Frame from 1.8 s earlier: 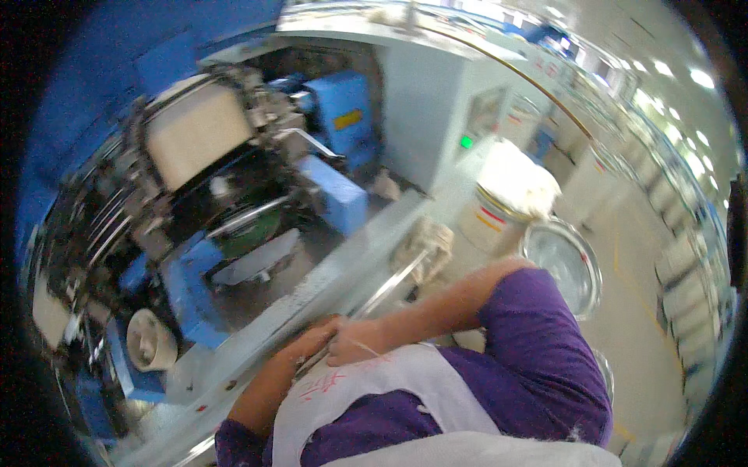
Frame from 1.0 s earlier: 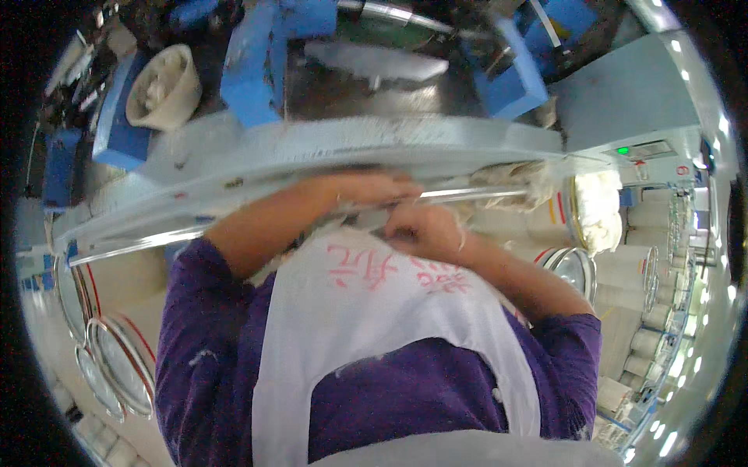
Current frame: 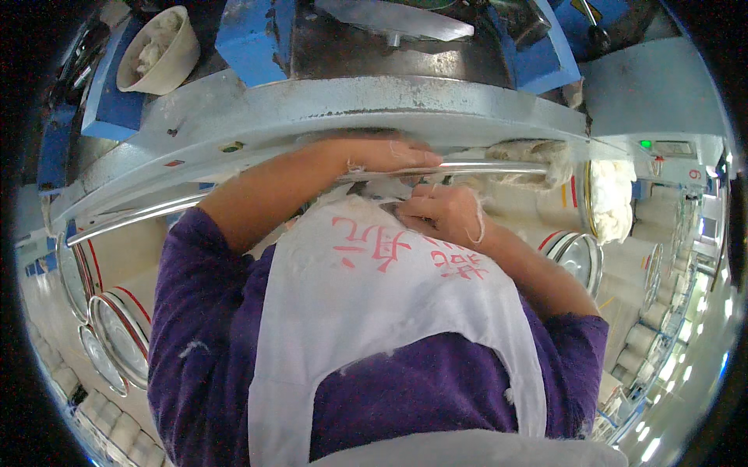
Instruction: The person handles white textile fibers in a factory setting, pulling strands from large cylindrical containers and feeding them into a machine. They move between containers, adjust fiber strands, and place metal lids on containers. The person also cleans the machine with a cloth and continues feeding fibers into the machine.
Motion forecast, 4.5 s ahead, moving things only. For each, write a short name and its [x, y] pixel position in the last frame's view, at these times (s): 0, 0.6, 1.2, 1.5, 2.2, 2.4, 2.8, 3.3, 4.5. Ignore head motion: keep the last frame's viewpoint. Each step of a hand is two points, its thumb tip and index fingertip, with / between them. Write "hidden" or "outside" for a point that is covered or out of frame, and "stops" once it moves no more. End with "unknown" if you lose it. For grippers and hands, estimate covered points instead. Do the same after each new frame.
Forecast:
left hand: [440, 164]/[431, 170] [438, 161]/[429, 165] [438, 163]/[432, 164] [438, 164]/[429, 164] [437, 163]/[425, 166] [446, 163]/[447, 152] outside outside outside
right hand: [412, 214]/[413, 208] [420, 207]/[419, 203] [416, 213]/[420, 205] [426, 203]/[432, 195] [466, 157]/[464, 160] [513, 97]/[509, 96] [436, 9]/outside outside outside

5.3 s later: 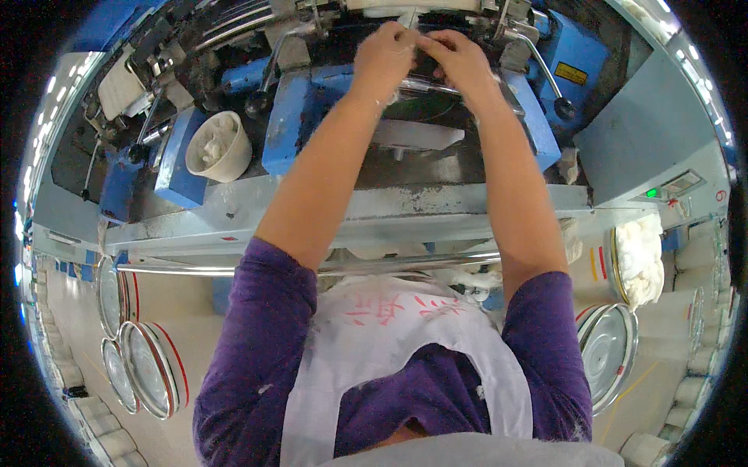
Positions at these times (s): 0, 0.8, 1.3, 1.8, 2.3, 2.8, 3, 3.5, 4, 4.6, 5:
small white cotton wad: [396, 32] [396, 32] [396, 32] [396, 32] [396, 32] [396, 32] [396, 32] [396, 32] [386, 35] [439, 10] [405, 61]
left hand: [414, 35]/[410, 43] [407, 18]/[415, 21] [378, 18]/[387, 17] [397, 17]/[404, 19] [370, 64]/[374, 70] [377, 51]/[379, 44] [363, 57]/[369, 50] [366, 74]/[376, 67] [375, 78]/[386, 70] [374, 75]/[385, 67] [402, 80]/[399, 72]
right hand: [421, 43]/[420, 49] [416, 14]/[408, 18] [391, 15]/[382, 19] [399, 19]/[394, 23] [378, 54]/[371, 66] [433, 104]/[424, 110] [566, 158]/[564, 144] [539, 123]/[546, 104] [401, 44]/[405, 39] [454, 21]/[434, 15] [427, 71]/[424, 67]

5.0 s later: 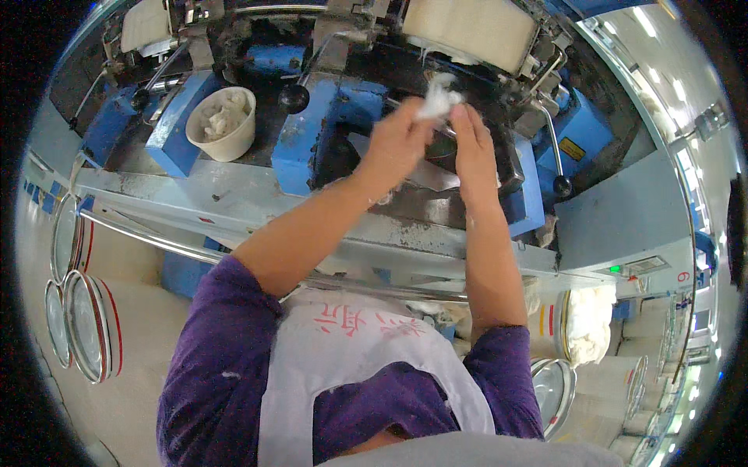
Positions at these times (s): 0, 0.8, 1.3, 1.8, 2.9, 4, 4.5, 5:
small white cotton wad: [437, 100] [393, 76] [380, 70] [395, 91] [207, 230] [217, 239] [209, 248] [204, 250]
white fiber sliver strand: hidden hidden [440, 108] [437, 132] hidden hidden hidden hidden
left hand: [425, 116]/[423, 107] [399, 92]/[399, 89] [389, 86]/[391, 91] [427, 112]/[438, 104] [202, 225]/[190, 190] [213, 235]/[190, 202] [210, 238]/[188, 209] [209, 242]/[183, 210]
right hand: [450, 115]/[446, 109] [437, 103]/[438, 110] [442, 118]/[447, 117] [460, 123]/[456, 122] [473, 57]/[464, 51] outside outside [529, 3]/outside

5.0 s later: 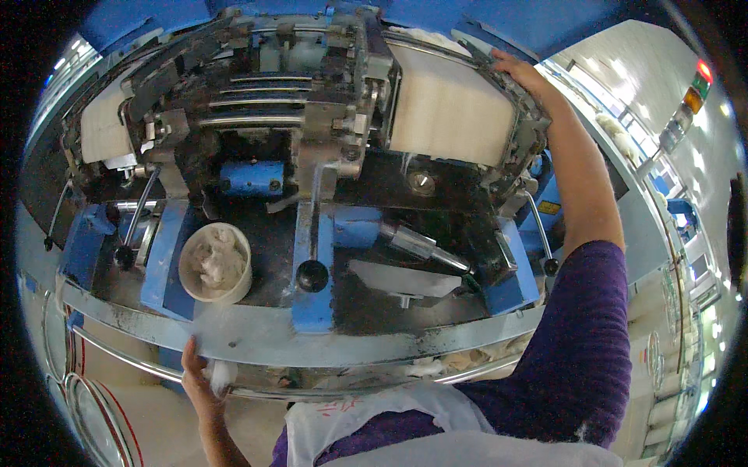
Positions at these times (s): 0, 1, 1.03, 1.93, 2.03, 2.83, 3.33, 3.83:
small white cotton wad: [220, 376] [223, 372] [222, 372] [223, 369] [223, 369] [319, 326] [396, 285] [389, 284]
large white fiber web bundle: hidden hidden hidden [424, 151] [432, 166] [419, 293] [426, 327] [420, 333]
left hand: [222, 366]/[189, 340] [213, 358]/[188, 330] [213, 357]/[187, 329] [213, 357]/[186, 327] [213, 358]/[187, 327] [399, 310]/[408, 285] [409, 263]/[406, 251] [442, 237]/[427, 230]
right hand: [490, 63]/[491, 52] [450, 164]/[436, 166] [450, 162]/[436, 164] [437, 150]/[433, 147] [447, 173]/[441, 172] [448, 246]/[456, 222] [435, 284]/[438, 268] [452, 323]/[456, 307]

